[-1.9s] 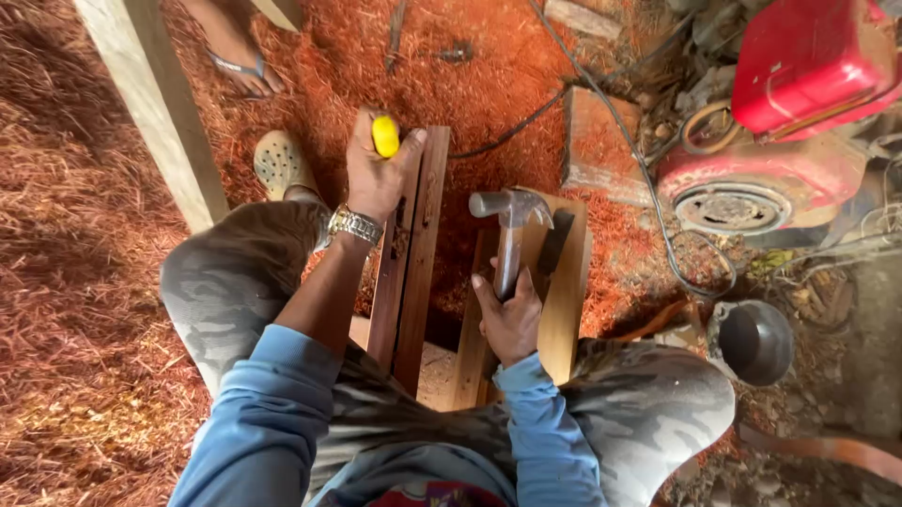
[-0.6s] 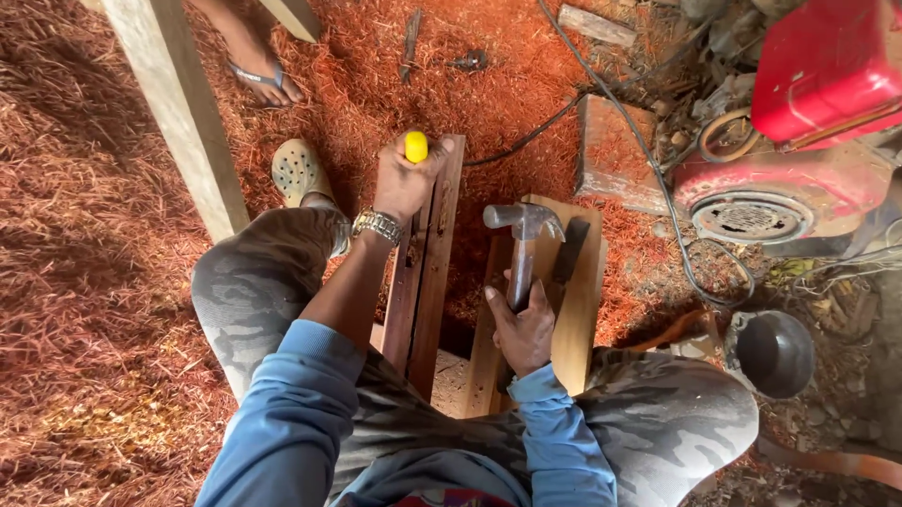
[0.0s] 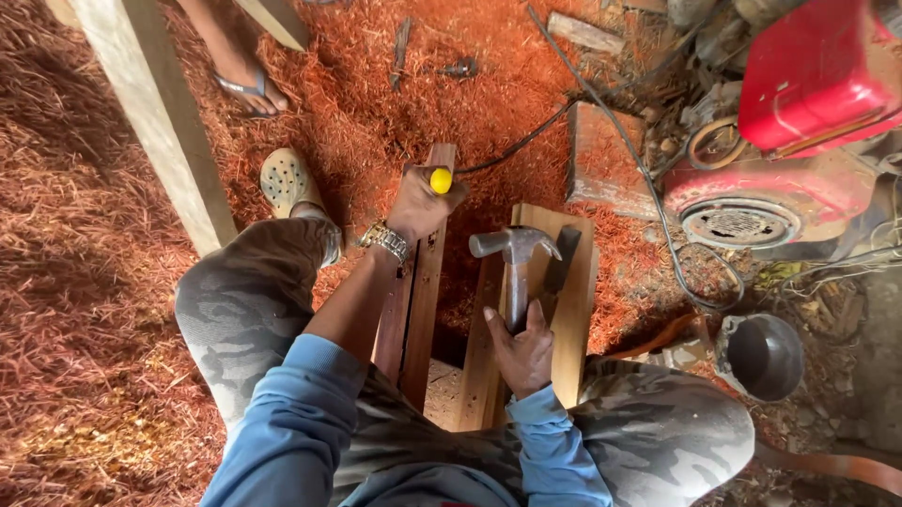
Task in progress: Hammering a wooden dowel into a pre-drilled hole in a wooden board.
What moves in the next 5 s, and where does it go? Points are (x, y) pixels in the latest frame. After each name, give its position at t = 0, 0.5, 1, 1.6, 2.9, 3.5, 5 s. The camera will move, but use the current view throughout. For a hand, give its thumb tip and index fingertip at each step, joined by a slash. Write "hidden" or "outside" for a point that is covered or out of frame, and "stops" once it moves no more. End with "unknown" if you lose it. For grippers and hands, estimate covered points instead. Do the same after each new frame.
claw hammer: (517, 289) (538, 280) (541, 280) (530, 282) (504, 140) (546, 264) (529, 293)
yellow-handled chisel: (440, 183) (405, 180) (403, 185) (402, 178) (436, 169) (383, 214) (392, 237)
left hand: (466, 195)/(457, 197) (442, 176)/(428, 185) (440, 180)/(426, 191) (435, 178)/(418, 185) (444, 154)/(452, 156) (408, 220)/(404, 220) (428, 227)/(410, 240)
right hand: (489, 314)/(517, 302) (499, 300)/(517, 285) (500, 298)/(517, 283) (490, 299)/(511, 276) (492, 172)/(506, 140) (524, 294)/(548, 267) (506, 318)/(522, 303)

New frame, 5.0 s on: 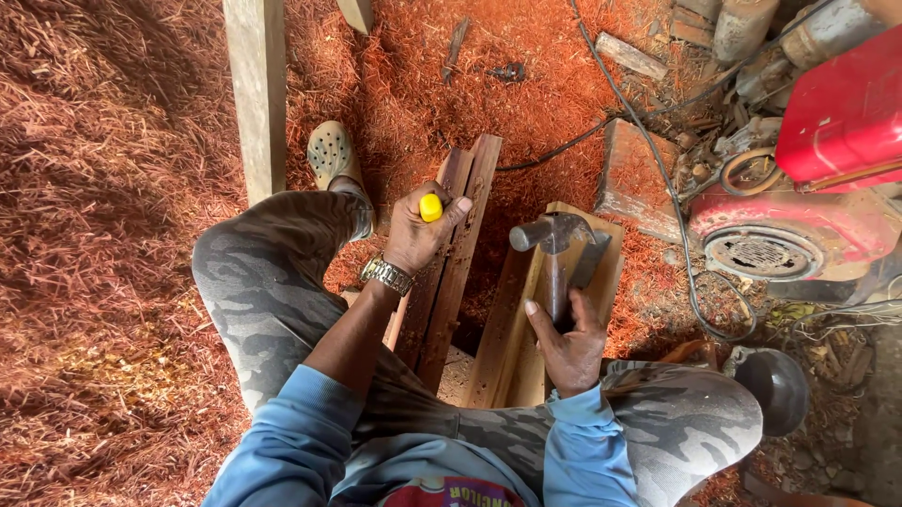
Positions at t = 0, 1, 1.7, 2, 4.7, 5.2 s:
claw hammer: (557, 282) (550, 271) (544, 238) (490, 226) hidden (560, 272)
yellow-handled chisel: (430, 210) (432, 205) (440, 217) (452, 231) (441, 319) (437, 327)
left hand: (467, 204)/(447, 216) (469, 204)/(449, 213) (471, 225)/(459, 217) (456, 213)/(464, 198) (443, 310)/(461, 302) (430, 342)/(455, 331)
right hand: (532, 303)/(547, 292) (528, 298)/(557, 267) (516, 265)/(553, 222) (506, 266)/(509, 201) unknown

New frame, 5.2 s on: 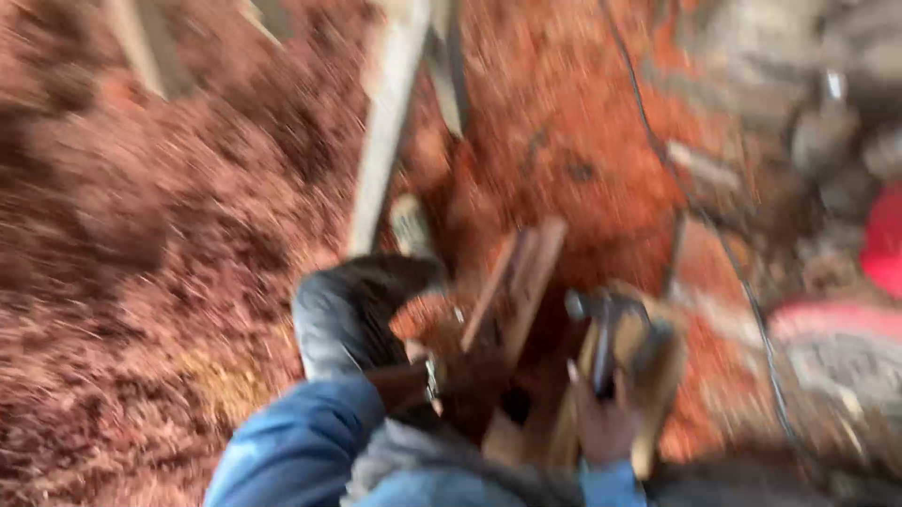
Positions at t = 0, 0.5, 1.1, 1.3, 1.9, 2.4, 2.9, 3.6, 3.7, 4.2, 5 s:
claw hammer: (605, 349) (609, 358) (611, 367) (619, 361) (613, 356) (623, 352) (638, 361) (646, 368) (653, 370) (774, 475) (775, 486)
yellow-handled chisel: (479, 389) (471, 398) (516, 212) (531, 210) (521, 217) (505, 254) (538, 279) (553, 363) (556, 347) (620, 319) (638, 331)
left hand: (473, 406)/(498, 399) (484, 382)/(502, 377) (541, 214)/(540, 199) (563, 213)/(548, 210) (545, 203)/(538, 222) (528, 240)/(525, 254) (537, 288)/(552, 259) (538, 361)/(546, 341) (542, 356)/(554, 327) (635, 344)/(636, 297) (610, 368)/(659, 368)
right hand: (578, 372)/(595, 365) (578, 375)/(596, 371) (582, 378)/(594, 379) (584, 377)/(598, 377) (582, 367)/(599, 357) (589, 364)/(606, 352) (600, 373)/(614, 361) (613, 370)/(624, 357) (620, 374)/(633, 361) (725, 457)/(747, 449) (728, 468)/(749, 461)

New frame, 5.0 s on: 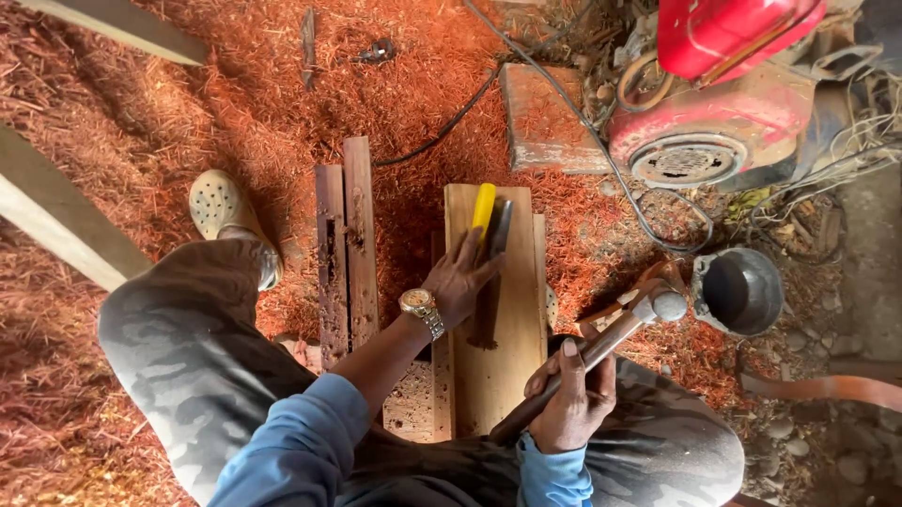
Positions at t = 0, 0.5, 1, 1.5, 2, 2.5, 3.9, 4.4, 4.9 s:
claw hammer: (609, 341) (604, 351) (548, 329) (496, 308) (482, 312) (482, 312) (410, 310) (317, 328) (317, 334)
yellow-handled chisel: (481, 223) (459, 243) stops
wide chisel with round wooden handle: (492, 275) (500, 277) (250, 227) (259, 265) (272, 265) (273, 260) (308, 267) (356, 276) (342, 290)
left hand: (462, 281)/(503, 257) (498, 299)/(524, 291) (278, 209)/(258, 192) (300, 264)/(288, 249) (310, 268)/(299, 256) (312, 265)/(301, 249) (340, 275)/(324, 245) (345, 267)/(339, 253) (348, 276)/(361, 279)
right hand: (568, 346)/(585, 326) (566, 350)/(582, 331) (520, 335)/(534, 313) (466, 324)/(477, 302) (454, 329)/(465, 306) (454, 328)/(464, 306) (396, 346)/(413, 303) (351, 368)/(319, 315) (349, 377)/(316, 329)

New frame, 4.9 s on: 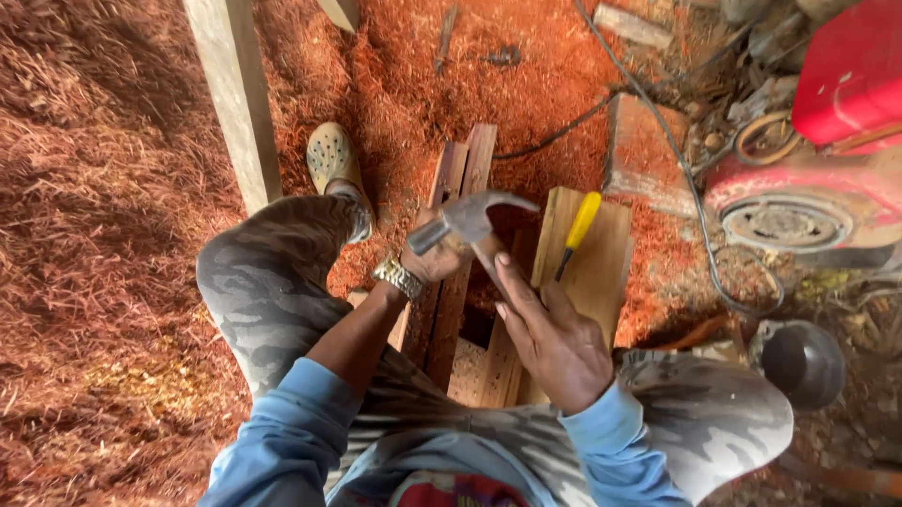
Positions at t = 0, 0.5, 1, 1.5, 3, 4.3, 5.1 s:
claw hammer: (493, 261) (489, 252) (493, 248) (503, 257) (509, 226) (516, 246) (549, 247)
wide chisel with round wooden handle: (457, 242) (448, 232) (453, 222) (456, 188) (464, 204) (446, 162) (457, 188)
left hand: (469, 230)/(475, 237) (475, 231)/(476, 230) (454, 213)/(453, 215) (478, 203)/(468, 176) (468, 207)/(473, 185) (472, 184)/(470, 171) (460, 181)/(472, 172)
right hand: (502, 309)/(503, 254) (499, 310)/(499, 255) (494, 296)/(500, 244) (498, 300)/(511, 250) (501, 280)/(511, 220) (507, 299)/(523, 248) (532, 301)/(563, 245)

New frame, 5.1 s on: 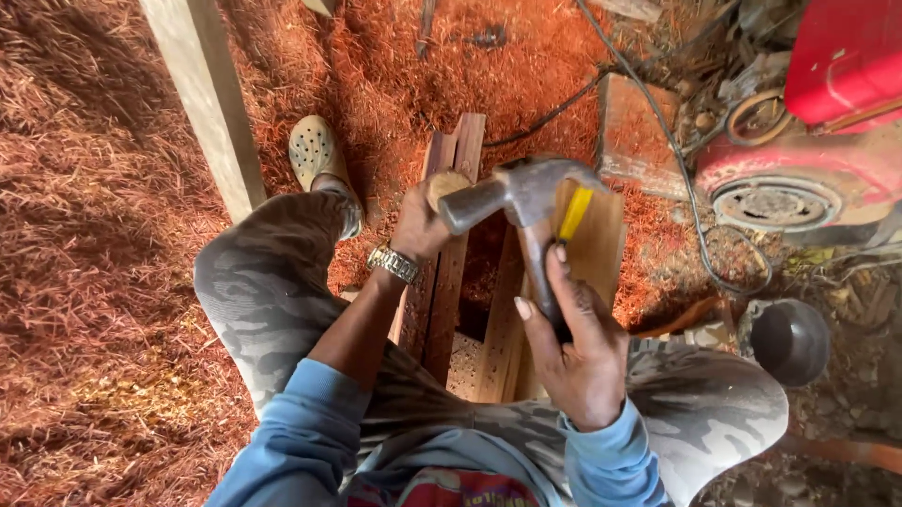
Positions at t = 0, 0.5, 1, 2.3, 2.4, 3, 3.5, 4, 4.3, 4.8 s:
claw hammer: (540, 253) (491, 251) (496, 255) (554, 286) (555, 279) (537, 273) (494, 209) (504, 203) (515, 197) (551, 210)
wide chisel with round wooden handle: (447, 193) (458, 230) (459, 232) (443, 180) (451, 178) (454, 165) (461, 180) (476, 180) (481, 175) hidden
left hand: (450, 186)/(461, 177) (471, 229)/(472, 216) (464, 229)/(474, 210) (475, 191)/(466, 166) (482, 197)/(472, 172) (448, 150)/(462, 138) (482, 183)/(474, 165) (479, 177)/(484, 172) (486, 176)/(483, 147) (500, 175)/(488, 147)
right hand: (524, 307)/(554, 252) (494, 296)/(506, 246) (495, 299)/(506, 248) (539, 326)/(570, 281) (534, 325)/(566, 280) (516, 317)/(547, 264) (500, 256)/(511, 199) (500, 257)/(509, 205) (506, 253)/(519, 199) (518, 236)/(548, 190)

